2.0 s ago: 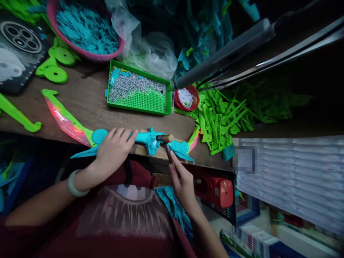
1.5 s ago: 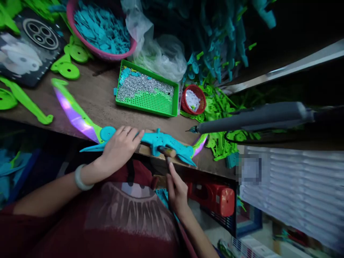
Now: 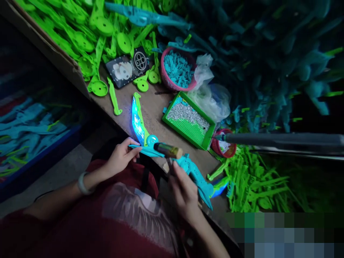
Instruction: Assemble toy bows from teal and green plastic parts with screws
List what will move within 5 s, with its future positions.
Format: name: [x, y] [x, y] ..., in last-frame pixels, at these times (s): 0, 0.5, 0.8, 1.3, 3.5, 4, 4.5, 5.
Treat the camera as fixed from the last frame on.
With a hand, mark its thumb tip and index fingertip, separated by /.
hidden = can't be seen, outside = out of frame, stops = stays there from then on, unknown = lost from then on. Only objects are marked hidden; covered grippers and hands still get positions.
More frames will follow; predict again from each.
teal and green toy bow with light-up limbs: [180, 162] [172, 157] [172, 156] [196, 162] [184, 159] [184, 159] [184, 159] [181, 155]
small hammer with black handle: [173, 165] [150, 112] [146, 101] [144, 97] stops
left hand: [141, 148]/[139, 149] [140, 150]/[139, 153] [136, 144]/[132, 142] [178, 159]/[186, 151] unknown
right hand: [171, 176]/[172, 160] [152, 117]/[147, 102] [148, 105]/[143, 90] [246, 153]/[235, 153] [240, 139]/[232, 137] [213, 197]/[209, 200] [216, 194]/[210, 186] [208, 179]/[203, 177]

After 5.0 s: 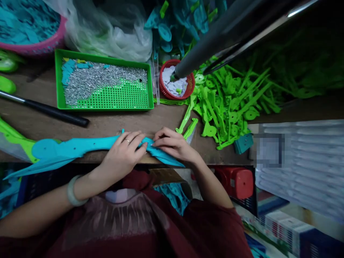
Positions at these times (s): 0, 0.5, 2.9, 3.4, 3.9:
teal and green toy bow with light-up limbs: [116, 142] [113, 143] [111, 108] hidden hidden
right hand: [158, 146]/[152, 148] [158, 147]/[152, 149] [242, 128]/[211, 103] outside/[291, 224] unknown

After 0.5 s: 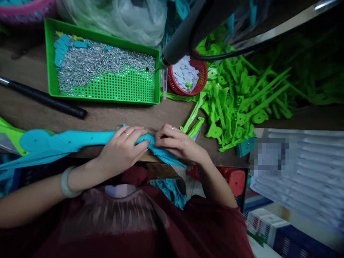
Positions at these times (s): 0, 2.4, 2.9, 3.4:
teal and green toy bow with light-up limbs: [113, 138] [113, 101] hidden hidden
right hand: [161, 146]/[155, 148] [275, 139]/[232, 103] unknown

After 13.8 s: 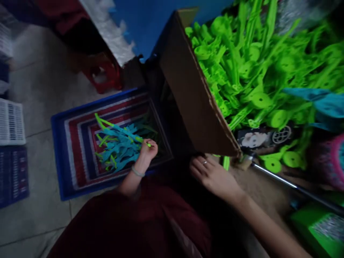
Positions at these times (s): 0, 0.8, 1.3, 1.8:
teal and green toy bow: [123, 132] [192, 162] outside outside
left hand: [149, 139]/[153, 140] outside/[214, 230] outside outside
right hand: [192, 169]/[189, 169] outside outside outside

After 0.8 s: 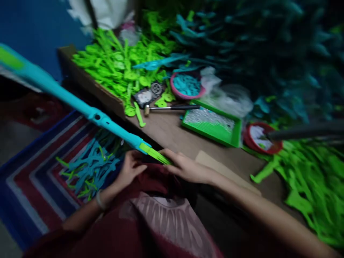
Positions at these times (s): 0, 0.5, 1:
teal and green toy bow: [94, 116] [136, 141] [139, 151]
left hand: [146, 168]/[143, 153] [188, 180]/[192, 167] [189, 179]/[193, 165]
right hand: [164, 165]/[157, 156] [204, 182]/[201, 173] [207, 176]/[202, 168]

